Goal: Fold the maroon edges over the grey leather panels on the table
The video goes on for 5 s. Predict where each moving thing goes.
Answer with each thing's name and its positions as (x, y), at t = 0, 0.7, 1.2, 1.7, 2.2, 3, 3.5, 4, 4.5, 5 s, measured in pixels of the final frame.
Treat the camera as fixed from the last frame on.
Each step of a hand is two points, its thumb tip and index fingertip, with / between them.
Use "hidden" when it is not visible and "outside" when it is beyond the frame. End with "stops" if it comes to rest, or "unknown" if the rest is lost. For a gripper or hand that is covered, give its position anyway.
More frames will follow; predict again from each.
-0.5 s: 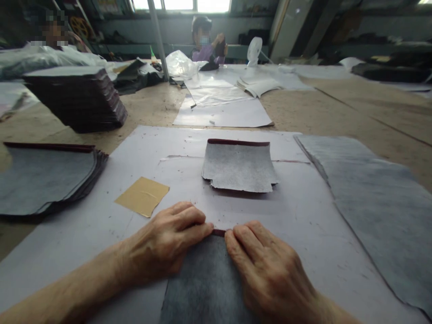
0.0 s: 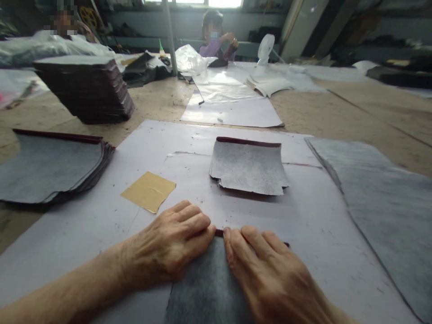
grey leather panel with maroon edge: (223, 286) (221, 286) (225, 292) (220, 288) (221, 292) (203, 259) (222, 289) (235, 270) (248, 268) (270, 249)
left hand: (204, 237)/(221, 234) (186, 226)/(204, 233) (171, 227)/(192, 226) (184, 280)/(201, 251) (185, 282)/(202, 251) (185, 272)/(189, 243) (208, 265)/(218, 266) unknown
right hand: (241, 255)/(223, 240) (231, 242)/(211, 227) (232, 244)/(205, 236) (223, 241)/(192, 225) (219, 249)/(187, 227) (220, 228)/(218, 237) (233, 253)/(231, 268) (258, 223)/(263, 232) (266, 218)/(268, 226) (319, 200)/(316, 213)

